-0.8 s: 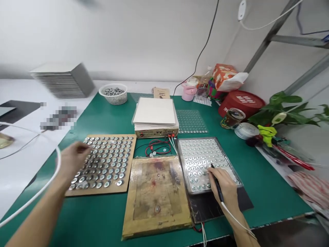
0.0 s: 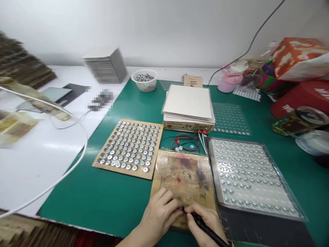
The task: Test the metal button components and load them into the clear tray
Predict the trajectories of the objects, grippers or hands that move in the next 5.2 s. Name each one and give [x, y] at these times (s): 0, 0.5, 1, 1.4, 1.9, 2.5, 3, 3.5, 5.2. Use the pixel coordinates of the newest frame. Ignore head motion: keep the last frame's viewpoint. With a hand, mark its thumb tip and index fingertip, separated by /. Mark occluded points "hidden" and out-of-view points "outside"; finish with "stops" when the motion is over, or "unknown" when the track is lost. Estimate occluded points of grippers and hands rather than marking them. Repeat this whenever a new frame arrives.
black test probe with white cable: [207, 229] [191, 230] [273, 215] [230, 239] [215, 228] [214, 236] [208, 232] [202, 223] [281, 213]
round metal button: [182, 208] [181, 211] [260, 188] hidden hidden hidden hidden hidden hidden
round metal button: hidden hidden [117, 126] [157, 174] [174, 205] [181, 210] [180, 208] [181, 206] [272, 189]
left hand: [182, 212]/[180, 212] [121, 124]/[117, 128] [120, 120]/[113, 127] [155, 176]/[154, 178] [169, 205]/[172, 204] [181, 209]/[178, 209] [181, 208]/[180, 207] [165, 227]/[170, 216] [124, 121]/[118, 125]
right hand: [188, 213]/[184, 219] [195, 224]/[178, 212] [263, 193]/[253, 186] [211, 209]/[204, 206] [197, 202]/[191, 197] [193, 215]/[187, 218] [189, 215]/[183, 217] [189, 210]/[185, 215] [275, 195]/[264, 187]

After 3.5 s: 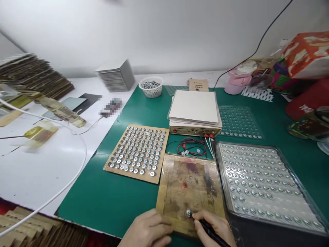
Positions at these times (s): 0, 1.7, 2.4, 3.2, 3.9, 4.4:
black test probe with white cable: [212, 233] [304, 228] [219, 243] [217, 234] outside outside
round metal button: [189, 213] [291, 200] hidden hidden hidden hidden
round metal button: hidden [128, 130] [187, 215] [200, 215] [200, 215] [211, 211]
round metal button: hidden hidden hidden hidden [133, 129] [189, 216]
left hand: [172, 234]/[177, 222] [133, 127]/[127, 130] [187, 213]/[189, 212] [163, 173]/[163, 173] [136, 126]/[131, 129] [187, 220]/[186, 219]
right hand: [197, 218]/[194, 223] [295, 207]/[281, 197] [197, 222]/[191, 225] [197, 217]/[195, 224] [268, 231]/[255, 223] [224, 239]/[210, 226]

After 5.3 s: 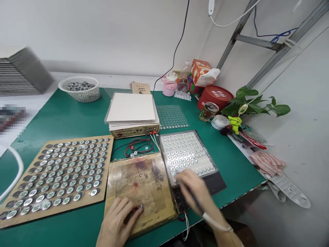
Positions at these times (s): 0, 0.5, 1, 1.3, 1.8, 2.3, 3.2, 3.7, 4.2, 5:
black test probe with white cable: [194, 198] [205, 173] [166, 212] [166, 210] [155, 226] [212, 169] [161, 216] [150, 228] [215, 167] [165, 214]
round metal button: [177, 178] [202, 158] hidden hidden hidden hidden hidden hidden hidden hidden
round metal button: [141, 207] [141, 207] [141, 209] [143, 207] [142, 210] [204, 159] hidden hidden hidden hidden
round metal button: hidden hidden hidden hidden [40, 159] [56, 153] [142, 207] [138, 212] [209, 156] hidden
round metal button: hidden hidden hidden hidden hidden hidden hidden [46, 151] [58, 153] [141, 210]
left hand: [140, 209]/[139, 208] [139, 210]/[141, 207] [139, 208]/[142, 205] [142, 209]/[144, 207] [50, 150]/[40, 159] [67, 150]/[58, 158] [139, 209]/[140, 211] [56, 143]/[49, 151] [78, 154]/[67, 160] [139, 210]/[140, 209]
right hand: [182, 181]/[175, 182] [201, 163]/[198, 159] [148, 209]/[144, 214] [148, 207]/[147, 216] [155, 207]/[142, 208] [206, 160]/[203, 157] [146, 209]/[145, 218] [150, 214]/[138, 213] [210, 157]/[207, 155] [147, 213]/[142, 219]

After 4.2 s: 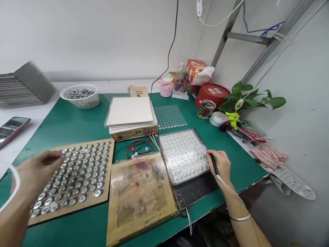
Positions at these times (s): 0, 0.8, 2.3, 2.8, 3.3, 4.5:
black test probe with white cable: [214, 163] [166, 210] [192, 183] [165, 213] [165, 206] [194, 180]
round metal button: [63, 157] [143, 207] [184, 167] hidden hidden hidden
round metal button: hidden hidden hidden [143, 207] [145, 205] [185, 164]
left hand: [81, 158]/[72, 164] [142, 208]/[143, 207] unknown
right hand: [209, 153]/[206, 152] [149, 210]/[144, 217] [185, 168]/[180, 167] [148, 210]/[145, 215] [147, 205]/[147, 212] [189, 168]/[183, 165]

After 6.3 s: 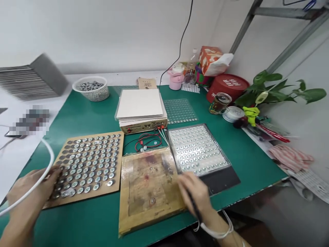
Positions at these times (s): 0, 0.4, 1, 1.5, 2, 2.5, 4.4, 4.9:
black test probe with white cable: [192, 201] [211, 178] [183, 207] [175, 206] [161, 216] [213, 176] [219, 174] [185, 203]
round metal button: [176, 178] [200, 162] hidden hidden hidden hidden hidden hidden
round metal button: hidden [70, 170] [151, 200] [154, 199] [150, 202] [205, 159] hidden hidden
round metal button: hidden hidden hidden hidden [55, 178] hidden [210, 159] hidden
right hand: [185, 181]/[174, 178] [201, 164]/[197, 161] [166, 197]/[162, 198] [158, 201]/[156, 207] [162, 204]/[150, 205] [207, 162]/[202, 160] [211, 160]/[207, 157] [169, 192]/[165, 191]

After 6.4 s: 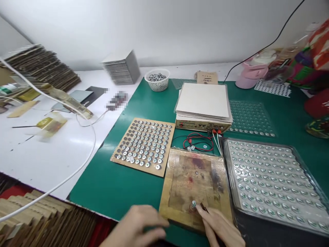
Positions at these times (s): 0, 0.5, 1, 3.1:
black test probe with white cable: [208, 217] outside outside outside
round metal button: [194, 204] [306, 221] [314, 216] hidden
round metal button: hidden hidden [140, 157] [326, 217]
right hand: [204, 216]/[194, 207] [303, 228]/[295, 215] [325, 224]/[317, 213] outside/[323, 212]

